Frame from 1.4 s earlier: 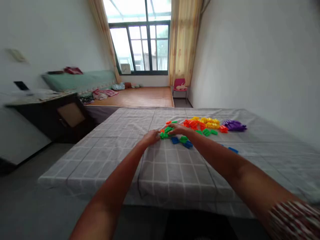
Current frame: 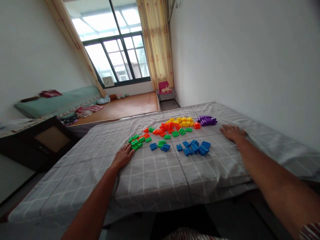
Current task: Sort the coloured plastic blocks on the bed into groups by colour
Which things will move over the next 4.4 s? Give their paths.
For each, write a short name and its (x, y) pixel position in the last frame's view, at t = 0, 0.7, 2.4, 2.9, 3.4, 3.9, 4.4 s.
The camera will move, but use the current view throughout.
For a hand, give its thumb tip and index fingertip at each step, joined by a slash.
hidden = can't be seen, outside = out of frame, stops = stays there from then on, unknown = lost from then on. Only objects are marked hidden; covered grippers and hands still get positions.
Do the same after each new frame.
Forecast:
left hand: (133, 150)/(133, 145) (124, 138)/(125, 141) (133, 130)/(132, 127) (133, 130)/(132, 127) (129, 131)/(129, 128) (161, 166)/(167, 156) (161, 161)/(167, 157)
right hand: (221, 128)/(224, 125) (223, 122)/(221, 122) (180, 115)/(182, 118) unknown

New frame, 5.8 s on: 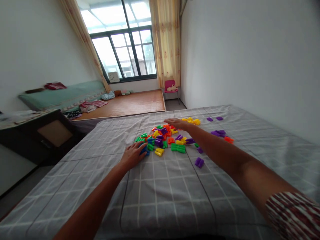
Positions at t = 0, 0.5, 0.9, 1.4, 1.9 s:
pile of coloured plastic blocks: (161, 139) (164, 138) (156, 141) (147, 143) (148, 143)
left hand: (146, 153)/(148, 144) (204, 171)/(208, 161) (177, 160)/(178, 156) (143, 150)/(148, 146) (232, 177)/(237, 167)
right hand: (167, 121)/(165, 122) (181, 117)/(183, 119) (164, 133)/(165, 130) (161, 127)/(159, 122) (215, 126)/(216, 128)

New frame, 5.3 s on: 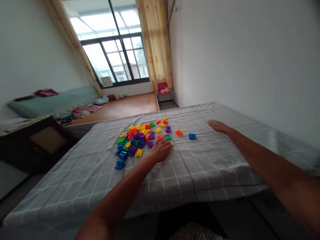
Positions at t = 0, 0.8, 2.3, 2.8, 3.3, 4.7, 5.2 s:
pile of coloured plastic blocks: (138, 139) (141, 141) (149, 144) (152, 143) (150, 144) (155, 144) (155, 145)
left hand: (170, 151)/(173, 148) (126, 135)/(127, 136) (134, 133)/(136, 131) (139, 138)/(143, 138) (136, 142)/(139, 140) (149, 138)/(150, 133) (135, 128)/(138, 129)
right hand: (205, 124)/(205, 123) (158, 133)/(158, 130) (162, 127)/(161, 129) (160, 130)/(159, 128) (160, 128)/(159, 129) (161, 125)/(159, 128) (161, 126)/(160, 130)

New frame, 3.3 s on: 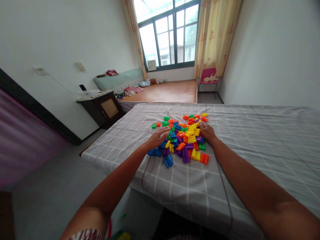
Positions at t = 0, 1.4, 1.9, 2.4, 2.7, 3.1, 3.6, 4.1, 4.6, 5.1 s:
pile of coloured plastic blocks: (182, 139) (188, 141) (188, 142) (185, 140) (188, 143) (186, 142) (187, 136) (185, 135) (180, 135) (176, 133)
left hand: (169, 133)/(172, 130) (183, 131)/(186, 127) (171, 116)/(173, 118) (182, 110)/(182, 114) (201, 114)/(200, 117) (200, 121)/(196, 126) (194, 153)/(203, 151) (179, 164)/(188, 157) (173, 136)/(177, 129) (168, 129)/(168, 124)
right hand: (198, 124)/(196, 124) (201, 121)/(197, 123) (201, 122)/(197, 125) (207, 118)/(201, 122) (215, 117)/(207, 121) (213, 118)/(207, 122) (209, 119)/(204, 123) (201, 121)/(197, 121) (193, 127)/(192, 119) (188, 145)/(186, 129)

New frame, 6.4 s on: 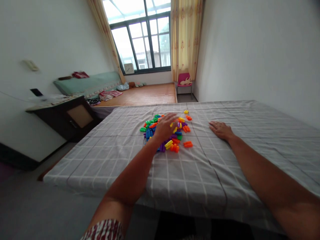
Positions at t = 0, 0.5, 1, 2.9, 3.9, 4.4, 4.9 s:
pile of coloured plastic blocks: (166, 133) (171, 133) (174, 134) (182, 141) (193, 138) (190, 140) (188, 141)
left hand: (177, 123)/(179, 121) (168, 118)/(170, 121) (156, 123)/(156, 124) (168, 112)/(169, 114) (192, 155)/(190, 135) (170, 129)/(169, 128) (173, 111)/(174, 113)

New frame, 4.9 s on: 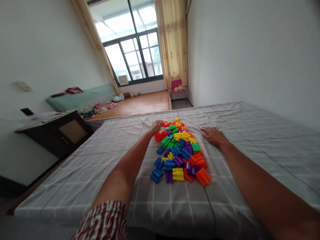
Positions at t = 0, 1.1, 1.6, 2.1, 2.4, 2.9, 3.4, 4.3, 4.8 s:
orange plastic block: hidden hidden hidden hidden (187, 128) (188, 128) (209, 122) (205, 117) hidden
left hand: (162, 120)/(165, 122) (151, 138)/(150, 135) stops
right hand: (202, 133)/(200, 129) (226, 130)/(228, 126) unknown

